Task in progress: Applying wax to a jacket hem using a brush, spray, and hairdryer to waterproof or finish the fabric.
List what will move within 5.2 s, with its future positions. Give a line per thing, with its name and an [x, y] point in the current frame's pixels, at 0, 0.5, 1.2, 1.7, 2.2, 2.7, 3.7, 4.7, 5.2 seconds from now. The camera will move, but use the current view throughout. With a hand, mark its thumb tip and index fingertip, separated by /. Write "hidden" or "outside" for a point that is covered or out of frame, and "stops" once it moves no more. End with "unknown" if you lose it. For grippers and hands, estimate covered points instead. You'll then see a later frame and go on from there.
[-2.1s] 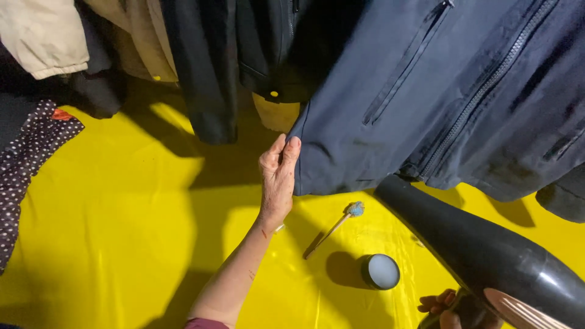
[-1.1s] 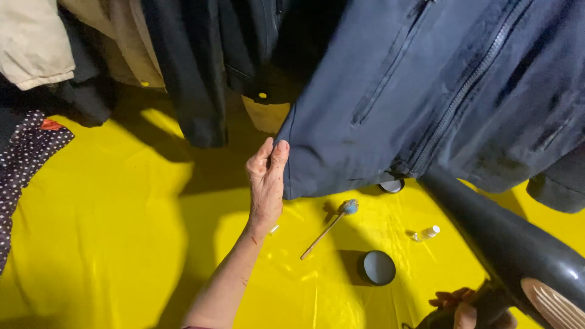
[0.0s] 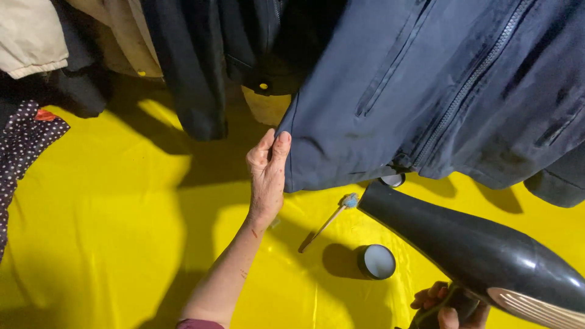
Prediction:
black hair dryer: [484, 256] [487, 257] [498, 244] [497, 242] [507, 240] [502, 238] [491, 238] [501, 240] [486, 251]
right hand: [447, 304]/[475, 277] [449, 308]/[475, 283] [454, 290]/[478, 287] [455, 293]/[481, 290] [462, 291]/[485, 289] [450, 292]/[486, 277] [445, 290]/[476, 275] [449, 293]/[480, 293] [453, 305]/[479, 285]

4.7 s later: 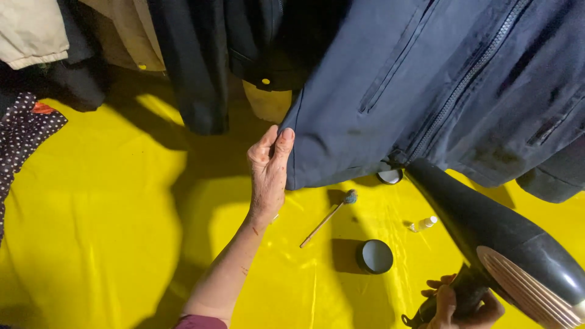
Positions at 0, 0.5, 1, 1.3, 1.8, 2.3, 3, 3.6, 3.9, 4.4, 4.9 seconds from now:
black hair dryer: [495, 238] [482, 248] [500, 239] [508, 231] [514, 224] [485, 234] [497, 241] [507, 243] [510, 239] [513, 239] [527, 222]
right hand: [445, 289]/[475, 289] [449, 300]/[474, 281] [450, 298]/[480, 279] [451, 293]/[491, 276] [465, 274]/[488, 276] [443, 287]/[477, 267] [451, 293]/[475, 291] [458, 296]/[484, 293] [458, 293]/[483, 294] [464, 294]/[493, 280] [473, 275]/[498, 275]

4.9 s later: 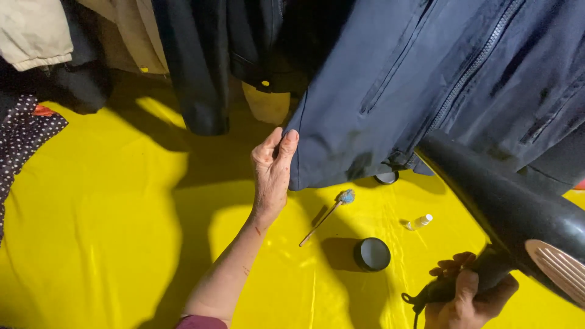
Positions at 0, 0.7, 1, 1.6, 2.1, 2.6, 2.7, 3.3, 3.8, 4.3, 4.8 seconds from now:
black hair dryer: [516, 215] [491, 223] [479, 229] [484, 225] [475, 224] [479, 218] [479, 219] [481, 223] [481, 226] [471, 227] [473, 232]
left hand: [292, 132]/[269, 157] [291, 132]/[271, 157] [294, 131]/[275, 157] [296, 125]/[279, 149] [296, 123]/[278, 145] [299, 126]/[284, 147] stops
right hand: [467, 268]/[491, 267] [449, 274]/[474, 260] [443, 278]/[465, 269] [445, 277]/[465, 272] [444, 274]/[457, 264] [441, 266]/[461, 265] [440, 270]/[461, 265] [434, 255]/[450, 249] [437, 264]/[451, 249] [431, 266]/[447, 250] [434, 274]/[442, 257]

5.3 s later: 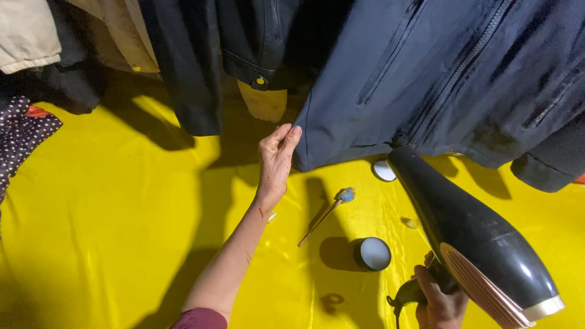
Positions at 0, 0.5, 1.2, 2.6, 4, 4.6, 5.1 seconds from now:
navy blue zip jacket: [434, 80] [434, 80] [435, 84] [479, 92] [476, 76] [466, 72] [464, 69]
black hair dryer: [475, 236] [544, 262] [508, 276] [504, 262] stops
left hand: [298, 128]/[281, 149] [295, 126]/[281, 147] [296, 123]/[294, 124] [379, 205]/[384, 191] [311, 101]/[328, 91] [307, 112]/[312, 101] [316, 133]/[309, 105]
right hand: [419, 265]/[441, 252] [522, 292]/[510, 281] [525, 307]/[517, 321] [414, 211]/[402, 199] [367, 182]/[367, 178] [430, 216]/[475, 200] [415, 226]/[424, 215]

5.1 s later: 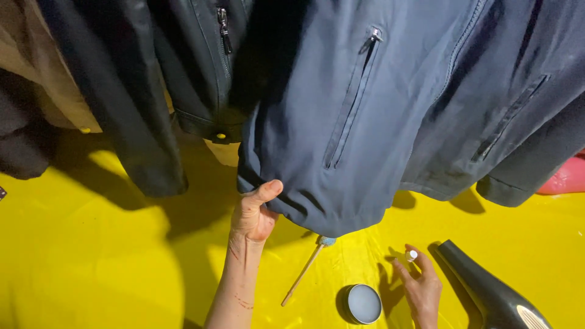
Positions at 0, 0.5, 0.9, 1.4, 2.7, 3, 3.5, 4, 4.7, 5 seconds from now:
navy blue zip jacket: [416, 111] [416, 112] [415, 116] [418, 114] [415, 109] [415, 108] [412, 107] [416, 108] [426, 67] [458, 90]
small clear spray bottle: [410, 257] [416, 238] [402, 227] [401, 229] [384, 183] [378, 184] [389, 186] [379, 190] [386, 113] [385, 89]
left hand: [279, 185]/[271, 154] [269, 174]/[266, 153] [269, 174]/[267, 154] [272, 176]/[271, 156] [278, 173]/[273, 158] [276, 174]/[272, 159] [277, 176]/[267, 158] [280, 166]/[280, 158] [287, 178]/[286, 164] [285, 179]/[285, 165]
right hand: [397, 262]/[405, 249] [420, 237]/[413, 220] [419, 224]/[394, 189] [416, 229]/[394, 202] [378, 176]/[387, 153] [372, 178]/[383, 155] [383, 180]/[392, 161] [374, 187]/[384, 167] [387, 113]/[387, 91] [384, 81]/[387, 65]

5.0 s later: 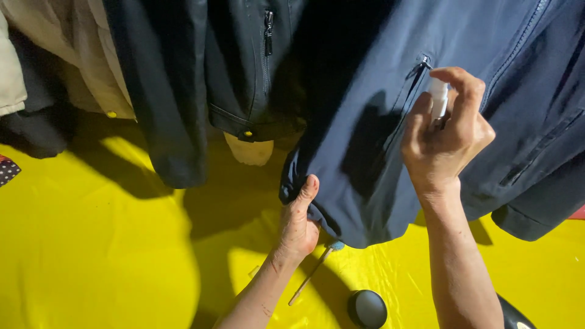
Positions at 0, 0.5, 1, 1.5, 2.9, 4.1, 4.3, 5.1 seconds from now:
navy blue zip jacket: [494, 110] [471, 114] [454, 117] [449, 122] [444, 132] [435, 138] [434, 145] [436, 147]
small clear spray bottle: [438, 102] [418, 127] [405, 155] [420, 194] [400, 255] stops
wooden brush with blue head: [315, 270] [315, 270] [315, 270] [315, 270] [315, 270] [362, 271] [389, 299] outside
right hand: [431, 94]/[436, 80] [411, 125]/[417, 107] [395, 151]/[401, 130] [408, 190]/[422, 169] [391, 255]/[401, 251] [354, 299]/[363, 286] outside/[398, 325] outside

